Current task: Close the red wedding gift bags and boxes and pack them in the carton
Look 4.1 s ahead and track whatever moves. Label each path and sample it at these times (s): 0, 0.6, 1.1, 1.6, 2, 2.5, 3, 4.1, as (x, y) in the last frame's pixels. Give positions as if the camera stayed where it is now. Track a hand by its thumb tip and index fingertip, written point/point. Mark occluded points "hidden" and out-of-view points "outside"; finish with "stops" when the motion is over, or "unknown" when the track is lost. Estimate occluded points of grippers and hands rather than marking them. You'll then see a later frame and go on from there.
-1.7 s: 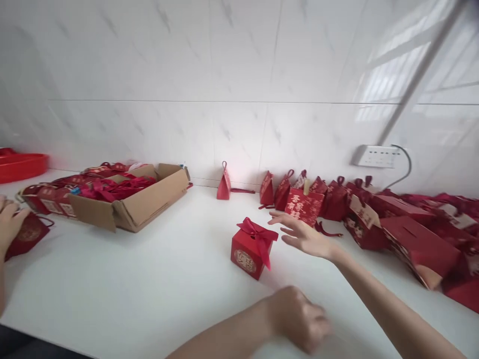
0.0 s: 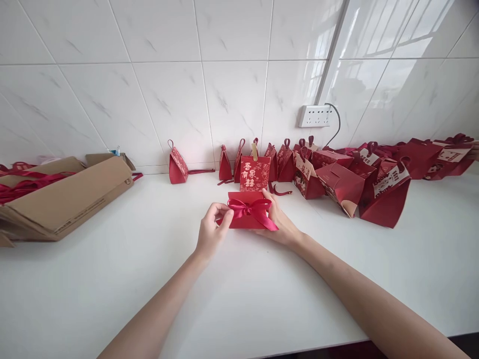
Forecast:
red gift box with ribbon bow: (248, 210) (246, 208) (249, 202) (249, 212) (248, 216) (249, 217) (250, 219) (247, 220)
left hand: (232, 211)/(230, 214) (250, 229)/(245, 232) (251, 238)/(244, 240) (235, 213)/(227, 201) (232, 213)/(229, 215) (237, 217)/(232, 223) (233, 214)/(232, 226) (226, 211)/(225, 223)
right hand: (249, 230)/(261, 187) (246, 233)/(258, 185) (251, 228)/(263, 181) (251, 232)/(261, 186) (254, 238)/(257, 189) (257, 220)/(255, 205) (266, 203)/(266, 217) (259, 244)/(262, 186)

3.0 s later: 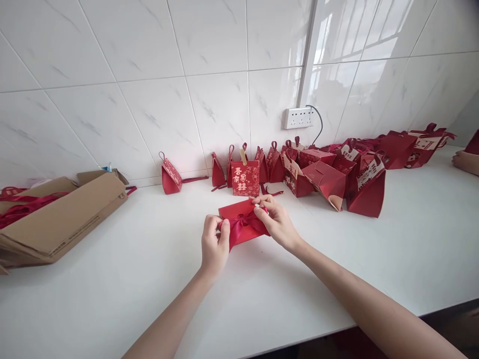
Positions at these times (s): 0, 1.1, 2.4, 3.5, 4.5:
left hand: (225, 220)/(225, 231) (219, 217)/(218, 229) (217, 214)/(212, 195) (230, 221)/(227, 226) (224, 216)/(223, 224)
right hand: (255, 206)/(257, 219) (251, 246)/(251, 189) (249, 239)/(248, 193) (248, 238)/(255, 205) (252, 209)/(263, 217)

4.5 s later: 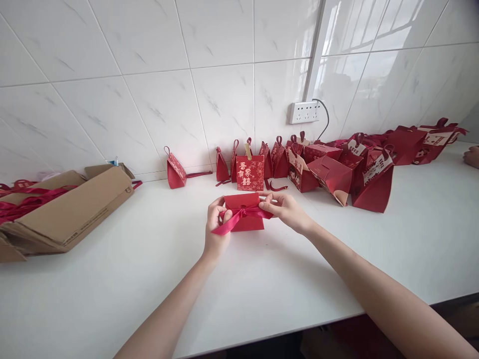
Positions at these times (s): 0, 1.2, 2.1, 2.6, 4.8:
red gift box with ribbon bow: (244, 212) (243, 213) (248, 204) (282, 178) hidden
left hand: (230, 209)/(229, 217) (246, 224)/(252, 223) (206, 209)/(209, 214) (212, 210)/(212, 212) unknown
right hand: (258, 202)/(269, 211) (254, 232)/(251, 188) (255, 221)/(258, 183) (292, 172)/(262, 183) unknown

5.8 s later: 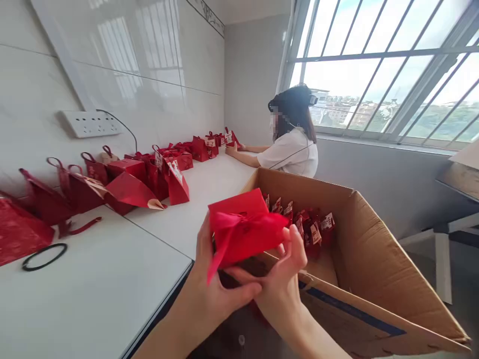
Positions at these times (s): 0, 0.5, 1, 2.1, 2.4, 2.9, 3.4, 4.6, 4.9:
red gift box with ribbon bow: (243, 229) (190, 275) (194, 275) (285, 225) (288, 239) (295, 245) (246, 236) hidden hidden
left hand: (247, 276)/(215, 216) (181, 321)/(161, 249) (156, 293)/(147, 310) (246, 258)/(243, 232) (238, 254)/(242, 241) (238, 250)/(242, 241) (239, 251)/(239, 242) (92, 318)/(106, 318) (27, 341)/(43, 347)
right hand: (239, 260)/(296, 226) (202, 315)/(240, 230) (215, 309)/(242, 225) (294, 236)/(298, 200) (296, 252)/(295, 220) (300, 255)/(300, 227) (250, 249)/(254, 221) (158, 256)/(155, 249) (131, 207)/(123, 233)

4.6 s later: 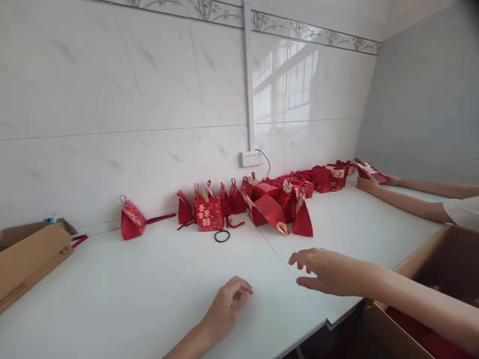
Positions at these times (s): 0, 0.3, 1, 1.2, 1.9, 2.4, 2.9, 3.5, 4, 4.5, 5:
red gift bag with cartoon couple and cream flap: (270, 212) (270, 212) (245, 247) (207, 279) (204, 281) (205, 284) (196, 283) (205, 269) (204, 288) stops
left hand: (249, 292)/(254, 300) (225, 280)/(228, 289) (198, 259)/(202, 254) (186, 256)/(192, 251) (197, 261)/(191, 267) (199, 262)/(196, 267) (185, 256)/(181, 258) (183, 252)/(189, 253) (195, 262)/(195, 262) (196, 264)/(196, 261) (195, 262)/(197, 269)
right hand: (300, 278)/(291, 267) (274, 219)/(265, 237) (248, 253)/(249, 242) (210, 277)/(210, 260) (189, 253)/(191, 249) (192, 259)/(190, 250) (195, 271)/(191, 267) (200, 258)/(192, 259) (200, 262)/(197, 251) (200, 260)/(196, 253) (196, 257)/(196, 260)

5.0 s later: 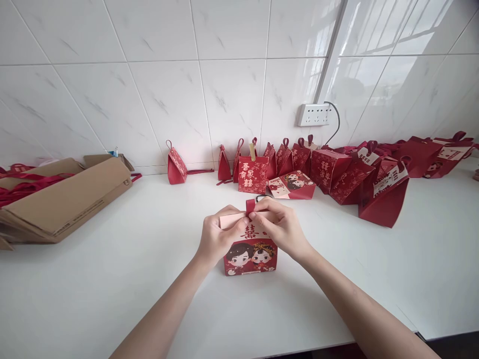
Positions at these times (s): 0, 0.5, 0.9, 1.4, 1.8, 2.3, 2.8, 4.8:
red gift bag with cartoon couple and cream flap: (250, 244) (249, 244) (245, 235) (257, 203) (256, 206) (240, 204) (270, 221) hidden
left hand: (249, 218)/(249, 225) (247, 218)/(244, 230) (237, 209)/(237, 215) (226, 201)/(235, 196) (235, 209)/(237, 197) (257, 225)/(243, 197) (270, 256)/(263, 220) unknown
right hand: (251, 213)/(250, 216) (251, 218)/(250, 215) (260, 227)/(248, 200) (264, 202)/(256, 204) (261, 206)/(256, 209) (256, 202)/(248, 202) (267, 200)/(259, 204) unknown

